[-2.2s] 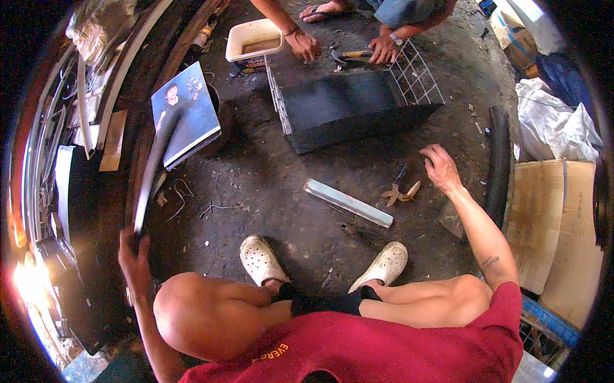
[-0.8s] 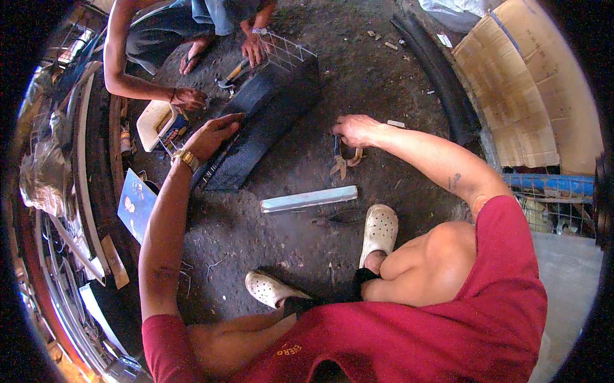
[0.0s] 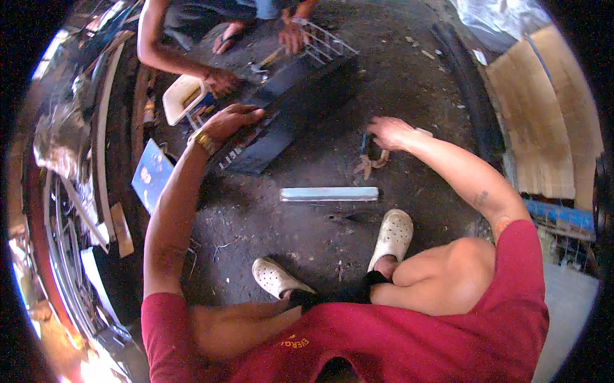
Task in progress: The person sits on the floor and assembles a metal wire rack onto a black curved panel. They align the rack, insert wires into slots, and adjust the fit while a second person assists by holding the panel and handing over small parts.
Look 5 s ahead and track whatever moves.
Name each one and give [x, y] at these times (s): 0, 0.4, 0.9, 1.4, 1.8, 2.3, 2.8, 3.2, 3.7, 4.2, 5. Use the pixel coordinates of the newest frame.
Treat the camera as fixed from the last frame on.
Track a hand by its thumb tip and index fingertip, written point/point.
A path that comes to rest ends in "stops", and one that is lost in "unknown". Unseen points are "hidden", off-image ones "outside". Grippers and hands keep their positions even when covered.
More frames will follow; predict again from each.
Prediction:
long black metal strip: [269, 108] [267, 106] [270, 114] [257, 97] [250, 101] [285, 113] [289, 103] stops
left hand: [262, 112]/[262, 115] [247, 116]/[251, 125] [212, 144]/[227, 160] [204, 138]/[215, 149] [244, 125]/[239, 113] [284, 125]/[279, 120] [290, 113]/[285, 110] [289, 109]/[284, 105] [289, 110]/[286, 102] [283, 110]/[279, 104] [290, 111]/[281, 102]
right hand: [378, 140]/[371, 133] [380, 140]/[373, 133] [353, 81]/[328, 59] [322, 68]/[306, 53] [352, 158]/[343, 147] [355, 167]/[348, 156] [360, 170]/[352, 162] [363, 168]/[352, 161] [356, 115]/[350, 106] [361, 84]/[354, 77] [374, 102]/[370, 96]

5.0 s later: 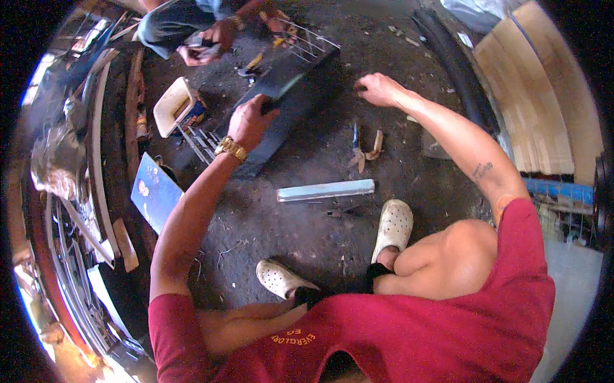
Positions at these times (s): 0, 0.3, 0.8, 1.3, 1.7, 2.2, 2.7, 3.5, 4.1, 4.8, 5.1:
long black metal strip: [276, 100] [275, 94] [283, 89] [281, 97] [273, 100] [280, 95] [263, 106] [252, 87] [370, 102] [258, 223] [245, 226]
left hand: [277, 111]/[268, 104] [278, 104]/[276, 95] [290, 95]/[290, 86] [278, 99]/[286, 94] [268, 111]/[271, 101] [273, 105]/[276, 98] [255, 121]/[260, 114] [246, 105]/[246, 95] [323, 134]/[344, 106] [259, 239]/[255, 227] [250, 221]/[241, 215]
right hand: [361, 94]/[357, 89] [364, 98]/[360, 91] [363, 107]/[358, 103] [356, 106]/[351, 99] [358, 105]/[353, 99] [357, 106]/[353, 100] [361, 106]/[357, 99] [365, 110]/[361, 103] [368, 125]/[364, 122] [389, 128]/[384, 122] [375, 133]/[371, 126]

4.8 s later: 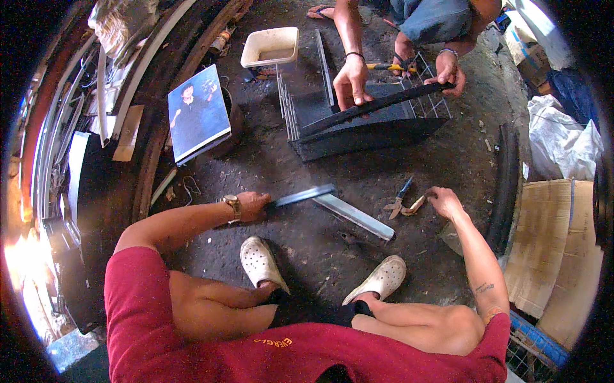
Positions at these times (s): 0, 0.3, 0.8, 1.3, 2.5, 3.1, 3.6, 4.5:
long black metal strip: [275, 202] [262, 197] [262, 197] [262, 197] [262, 197] [264, 197] [317, 203] [397, 113]
left hand: [263, 215]/[265, 202] [266, 194]/[260, 183] [278, 123]/[285, 134] [287, 124]/[290, 133] [288, 117]/[289, 134] [262, 206]/[257, 191] [295, 209]/[301, 196] [391, 112]/[387, 112]
right hand: [430, 199]/[429, 191] [418, 195]/[418, 187] [423, 186]/[424, 179] [437, 135]/[441, 124] [436, 146]/[439, 133] [440, 175]/[440, 164] [435, 182]/[435, 170] [434, 186]/[434, 175]

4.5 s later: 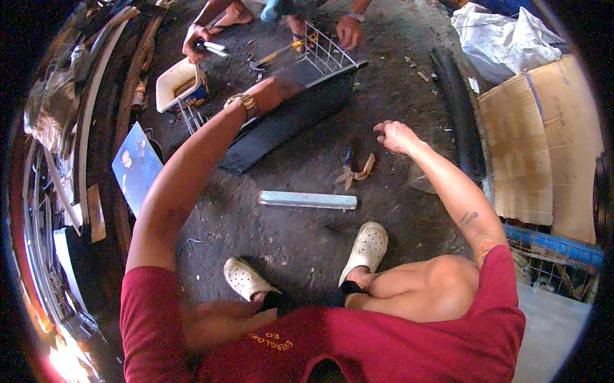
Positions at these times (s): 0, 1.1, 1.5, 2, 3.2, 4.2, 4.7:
long black metal strip: [299, 89] [290, 96] [288, 98] [295, 97] [257, 121] [264, 113] [270, 111]
left hand: [298, 91]/[297, 92] [294, 92]/[292, 93] [294, 95]/[300, 86] [287, 108]/[293, 96] [233, 166]/[215, 147] [222, 161]/[213, 150] [213, 160]/[208, 151]
right hand: [380, 139]/[376, 129] [380, 140]/[377, 131] [378, 97]/[375, 89] [312, 102]/[304, 83] [322, 94]/[308, 85] [317, 97]/[308, 86] [311, 101]/[302, 88]

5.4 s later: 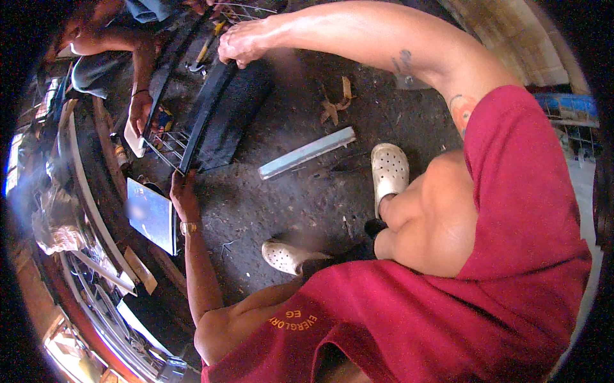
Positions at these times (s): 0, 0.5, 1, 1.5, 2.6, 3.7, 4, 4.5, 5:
long black metal strip: [211, 93] [221, 96] [225, 98] [225, 98] [221, 101] [229, 95] [228, 94] [228, 95] [224, 102]
left hand: [194, 171]/[189, 170] [202, 167]/[195, 158] [204, 164]/[196, 157] [206, 163]/[198, 153] [202, 160]/[190, 157] [202, 165]/[189, 161] [202, 164]/[190, 159] [201, 165]/[191, 159] [203, 160]/[193, 155]
right hand: [243, 66]/[231, 59] [253, 63]/[242, 56] [255, 61]/[242, 55] [255, 57]/[241, 52] [254, 58]/[241, 54] [255, 67]/[243, 60] [256, 66]/[246, 61] [257, 66]/[244, 58] [258, 62]/[246, 55]

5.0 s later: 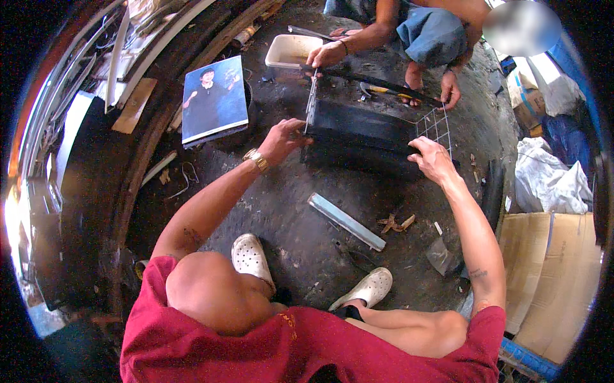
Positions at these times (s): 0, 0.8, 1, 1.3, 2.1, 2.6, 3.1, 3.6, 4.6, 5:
left hand: [311, 142]/[309, 128] [318, 139]/[312, 123] [318, 141]/[312, 125] [317, 144]/[312, 128] [304, 142]/[304, 126] [310, 139]/[307, 123] [315, 146]/[313, 130] [304, 116]/[303, 112] [299, 124]/[297, 121] [323, 144]/[318, 135]
right hand: [411, 157]/[412, 144] [415, 155]/[414, 143] [416, 156]/[415, 143] [414, 155]/[413, 142] [411, 157]/[411, 146] [415, 156]/[415, 144] [417, 162]/[417, 150] [417, 161]/[417, 148] [420, 162]/[419, 149] [424, 162]/[422, 150]

